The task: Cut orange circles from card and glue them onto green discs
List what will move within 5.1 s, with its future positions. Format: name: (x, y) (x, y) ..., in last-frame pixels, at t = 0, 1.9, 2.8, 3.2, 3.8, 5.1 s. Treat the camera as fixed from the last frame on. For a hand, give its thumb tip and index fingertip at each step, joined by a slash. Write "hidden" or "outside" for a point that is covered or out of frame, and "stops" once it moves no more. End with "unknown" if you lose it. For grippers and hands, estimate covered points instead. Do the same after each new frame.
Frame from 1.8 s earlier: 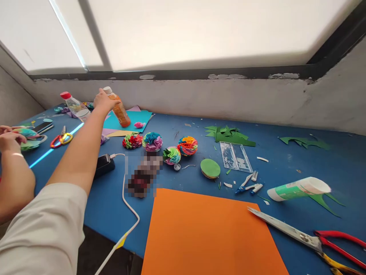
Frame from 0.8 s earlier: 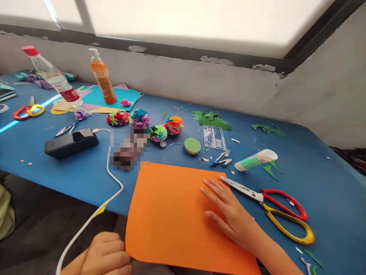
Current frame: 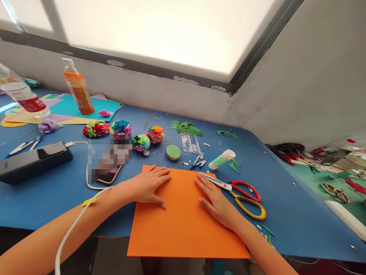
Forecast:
orange card sheet: (183, 213) (173, 208) (166, 209) stops
left hand: (166, 209)/(171, 176) (155, 196)/(159, 164) (142, 188)/(152, 162) (142, 185)/(147, 168) stops
right hand: (197, 197)/(194, 178) (201, 207)/(198, 180) (159, 207)/(153, 189) (154, 203)/(150, 185) stops

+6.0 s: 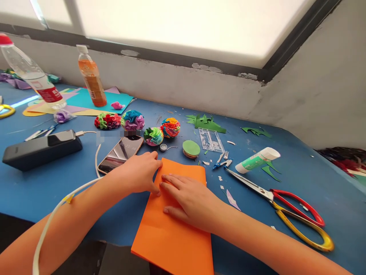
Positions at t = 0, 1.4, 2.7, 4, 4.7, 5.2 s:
orange card sheet: (176, 216) (177, 216) (176, 207) (178, 199) (175, 201) (175, 200)
left hand: (159, 192)/(159, 172) (183, 225)/(199, 224) (203, 211)/(202, 196) (208, 221)/(199, 222) (177, 143)/(174, 147) (166, 144)/(165, 145)
right hand: (164, 208)/(161, 188) (213, 198)/(203, 195) (200, 185)/(196, 175) (200, 179)/(195, 173) stops

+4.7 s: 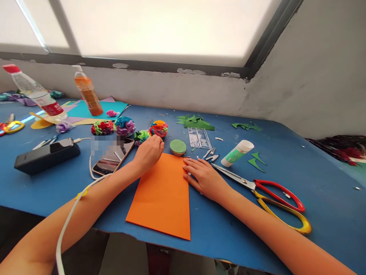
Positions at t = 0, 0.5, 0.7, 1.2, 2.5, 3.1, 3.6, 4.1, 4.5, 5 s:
orange card sheet: (163, 195) (163, 194) (163, 194) (168, 202) (168, 199) (164, 213) (168, 235) (178, 198) (174, 190) (173, 191)
left hand: (162, 143)/(161, 146) (153, 144)/(153, 145) (154, 151)/(155, 152) (185, 200)/(187, 194) (196, 268)/(206, 261) (168, 178)/(161, 161) (167, 193)/(163, 173) (165, 168)/(160, 167) (167, 183)/(165, 175) (170, 216)/(185, 189)
right hand: (185, 173)/(181, 168) (185, 173)/(181, 168) (182, 181)/(181, 168) (187, 184)/(182, 172) (203, 157)/(195, 154) (192, 176)/(190, 166) (183, 188)/(182, 174) (197, 165)/(198, 155) (194, 169)/(190, 170) (193, 175)/(188, 179)

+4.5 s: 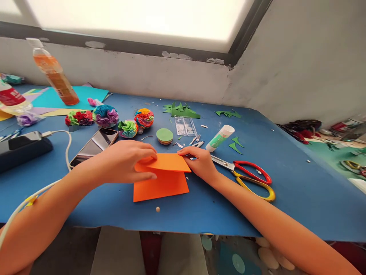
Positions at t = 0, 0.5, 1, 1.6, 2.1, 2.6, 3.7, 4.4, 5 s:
left hand: (154, 169)/(152, 162) (159, 201)/(173, 174) (160, 196)/(175, 180) (160, 196)/(173, 183) (160, 194)/(172, 180) (159, 194)/(172, 179) (163, 189)/(168, 161) (141, 185)/(144, 159) (139, 194)/(141, 163)
right hand: (181, 154)/(178, 156) (180, 160)/(176, 164) (174, 176)/(170, 164) (178, 183)/(169, 163) (180, 187)/(170, 168) (179, 185)/(170, 168) (175, 170)/(168, 164) (174, 164)/(170, 162) (177, 162)/(172, 157)

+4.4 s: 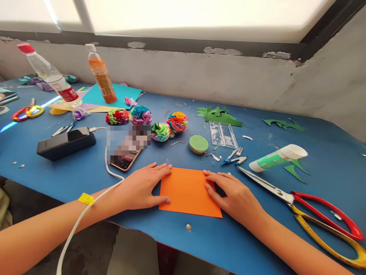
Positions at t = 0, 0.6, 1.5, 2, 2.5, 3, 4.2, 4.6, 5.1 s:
orange card sheet: (189, 192) (188, 192) (193, 194) (191, 200) (186, 207) (189, 217) (200, 211) stops
blue and silver drawing compass: (232, 158) (232, 158) (232, 158) (236, 154) (253, 140) (221, 154) (195, 171) (194, 172) (196, 178)
left hand: (171, 198)/(174, 169) (168, 208)/(171, 173) (200, 221)/(202, 178) (182, 185)/(191, 174) (180, 175)/(180, 148) (183, 190)/(185, 171) (180, 198)/(176, 177) (178, 177)/(182, 162) (183, 172)/(192, 169)
right hand: (209, 182)/(203, 178) (213, 180)/(205, 172) (217, 211)/(206, 177) (237, 164)/(223, 157) (244, 136)/(251, 125) (223, 148)/(235, 144) (203, 168)/(192, 169) (204, 167)/(192, 168) (206, 174)/(196, 179)

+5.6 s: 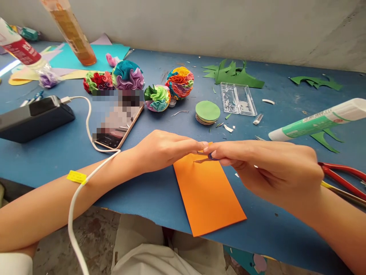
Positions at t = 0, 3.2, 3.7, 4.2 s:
blue and silver drawing compass: (206, 157) (247, 73) (233, 84) (232, 85)
right hand: (232, 149)/(213, 161) (288, 47)/(254, 56) (260, 67)/(237, 71) (256, 63)/(236, 67)

